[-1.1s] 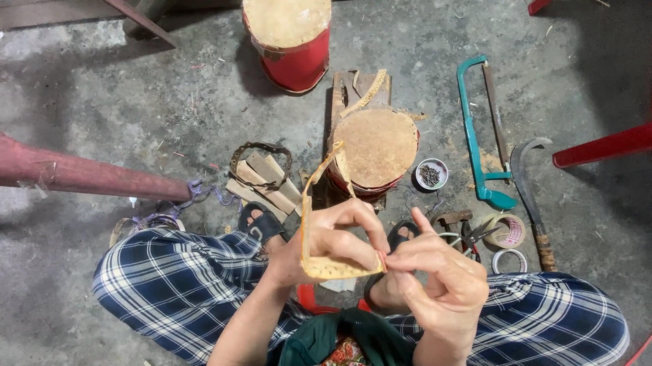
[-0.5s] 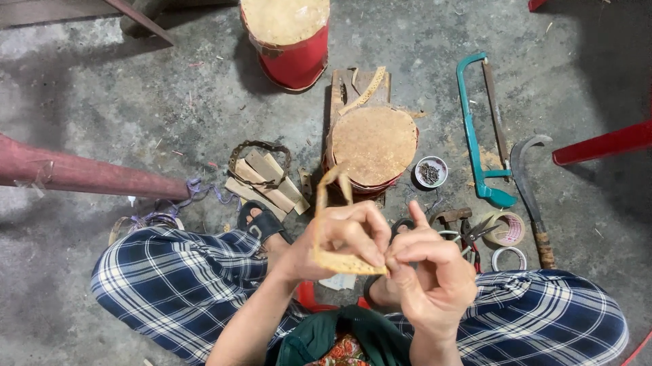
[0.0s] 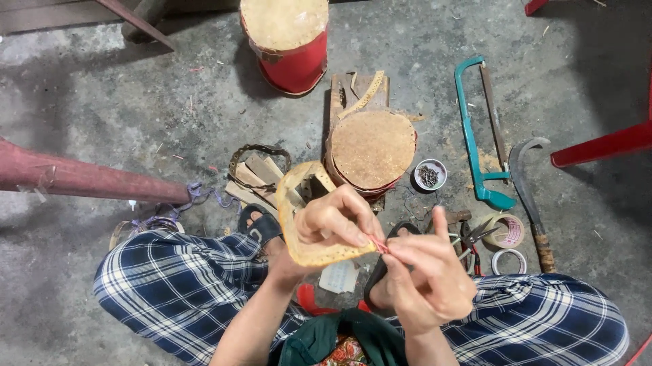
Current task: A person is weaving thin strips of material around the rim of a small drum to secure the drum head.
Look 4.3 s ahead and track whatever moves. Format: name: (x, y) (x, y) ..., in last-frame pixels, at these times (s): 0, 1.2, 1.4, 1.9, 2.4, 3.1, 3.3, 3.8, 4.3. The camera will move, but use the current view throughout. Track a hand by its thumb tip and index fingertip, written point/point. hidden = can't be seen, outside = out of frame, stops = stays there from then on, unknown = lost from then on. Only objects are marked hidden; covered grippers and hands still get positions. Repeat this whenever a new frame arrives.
tan perforated rawhide strip: (295, 249) (351, 205) (363, 201) (353, 172) (360, 210) (383, 228) (375, 226) (351, 136) (344, 132)
left hand: (363, 248)/(361, 245) (370, 238)/(372, 224) (381, 242)/(385, 219) (380, 205)/(366, 196) (358, 194)/(361, 183) (368, 199)/(380, 188) (296, 197)/(287, 172) (386, 209)/(383, 198) (384, 213)/(383, 206)
right hand: (385, 254)/(395, 248) (387, 243)/(383, 231) (394, 225)/(386, 233) (383, 210)/(387, 216) (389, 222)/(390, 217) (395, 212)/(397, 207) (417, 194)/(420, 196) (390, 197)/(393, 203) (365, 211)/(379, 192)

